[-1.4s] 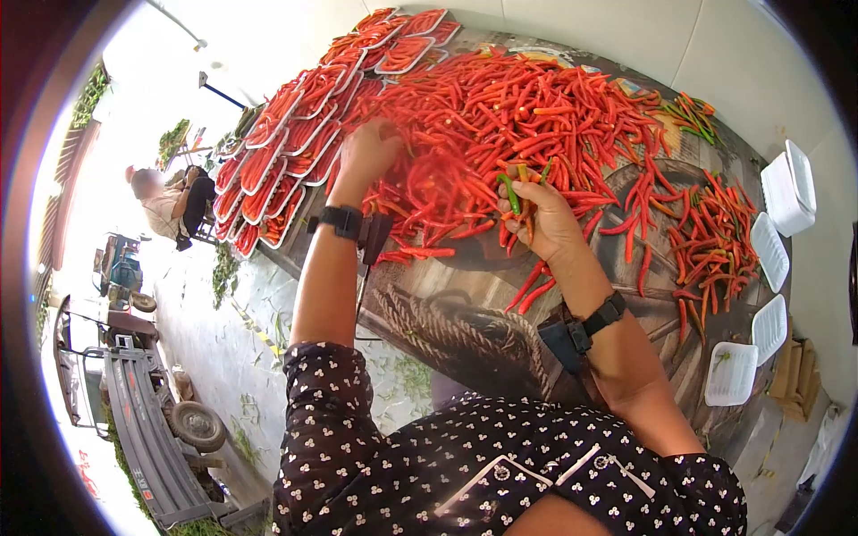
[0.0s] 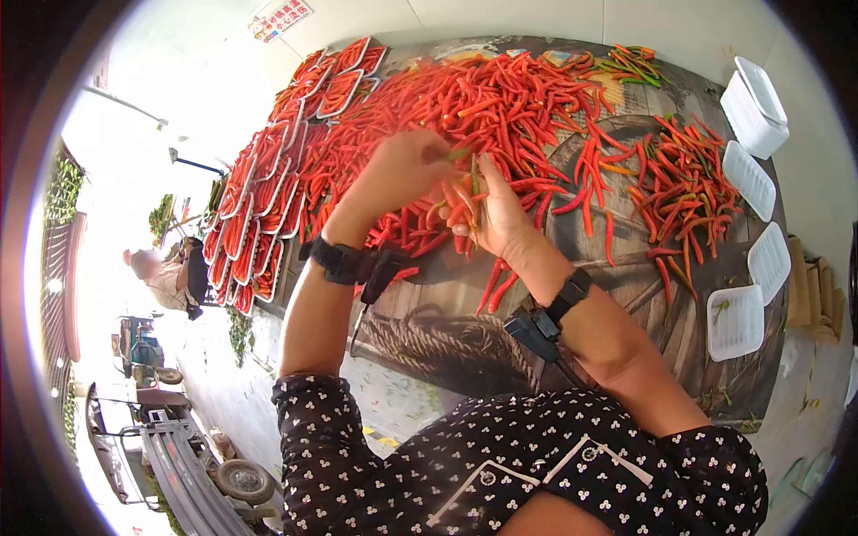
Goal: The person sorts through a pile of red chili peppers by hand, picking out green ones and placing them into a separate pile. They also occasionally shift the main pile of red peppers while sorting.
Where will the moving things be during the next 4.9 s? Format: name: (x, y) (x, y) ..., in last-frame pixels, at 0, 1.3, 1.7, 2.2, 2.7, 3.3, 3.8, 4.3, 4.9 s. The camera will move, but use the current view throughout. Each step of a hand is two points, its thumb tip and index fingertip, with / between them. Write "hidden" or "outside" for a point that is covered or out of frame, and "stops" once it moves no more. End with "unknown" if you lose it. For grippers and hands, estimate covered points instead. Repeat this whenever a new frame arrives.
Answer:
left hand: (444, 168)/(442, 161) (362, 85)/(361, 79) (400, 227)/(394, 206) (436, 221)/(434, 196) (416, 220)/(415, 216) (357, 235)/(344, 228) (426, 224)/(418, 208) (440, 201)/(432, 191) (336, 242)/(328, 241)
right hand: (488, 153)/(445, 175) (462, 169)/(444, 178) (460, 178)/(445, 175) (469, 169)/(449, 166) (441, 193)/(436, 188) (446, 191)/(439, 187) (443, 194)/(440, 192) (446, 189)/(444, 188) (447, 195)/(445, 195)

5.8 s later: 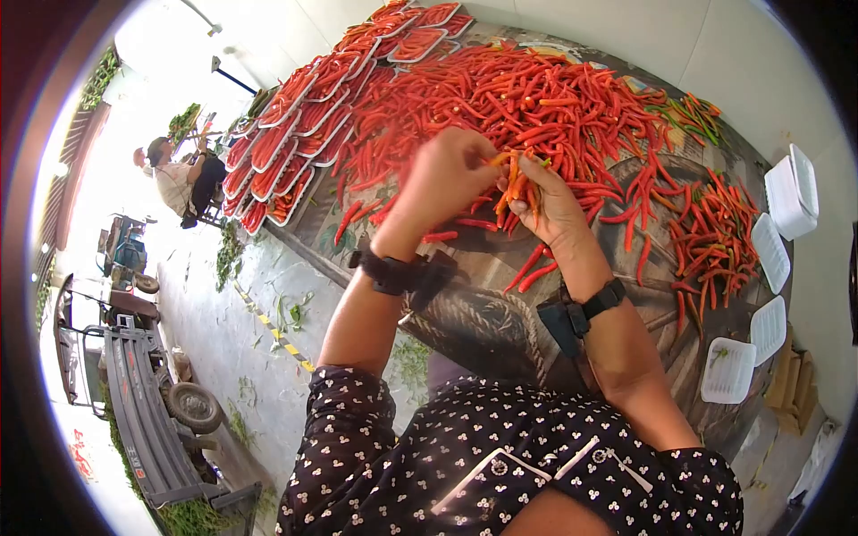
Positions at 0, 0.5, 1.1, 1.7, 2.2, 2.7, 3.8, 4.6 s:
bunch of orange-red chili peppers: (519, 185) (575, 161) (727, 207) hidden hidden hidden hidden hidden
bunch of red chili peppers: hidden hidden hidden hidden (568, 177) (572, 186) (586, 205) (589, 196)
left hand: (488, 166)/(477, 153) (491, 160)/(499, 152) (470, 191)/(484, 176) (513, 192)/(508, 183) (536, 174)/(530, 173) (561, 167)/(567, 166) (534, 182)/(535, 169) (541, 109)/(537, 96)
right hand: (525, 159)/(518, 158) (569, 146)/(573, 139) (720, 211)/(730, 192) (575, 169)/(590, 161) (576, 163)/(567, 162) (574, 161)/(562, 165) (593, 161)/(583, 158) (589, 167)/(580, 163)

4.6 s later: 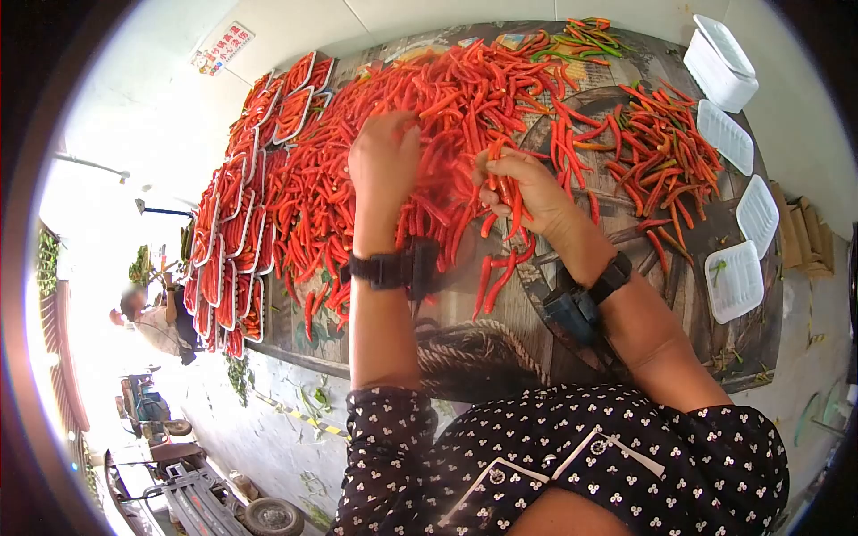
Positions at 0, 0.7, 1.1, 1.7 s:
bunch of red chili peppers: (505, 190) (508, 187) (509, 184) (541, 158)
left hand: (416, 130)/(407, 117) (459, 168)/(450, 148) (396, 153)/(379, 143) (521, 102)/(529, 96)
right hand: (491, 162)/(481, 162) (500, 148)/(493, 154) (501, 147)/(493, 154) (549, 124)/(539, 128)

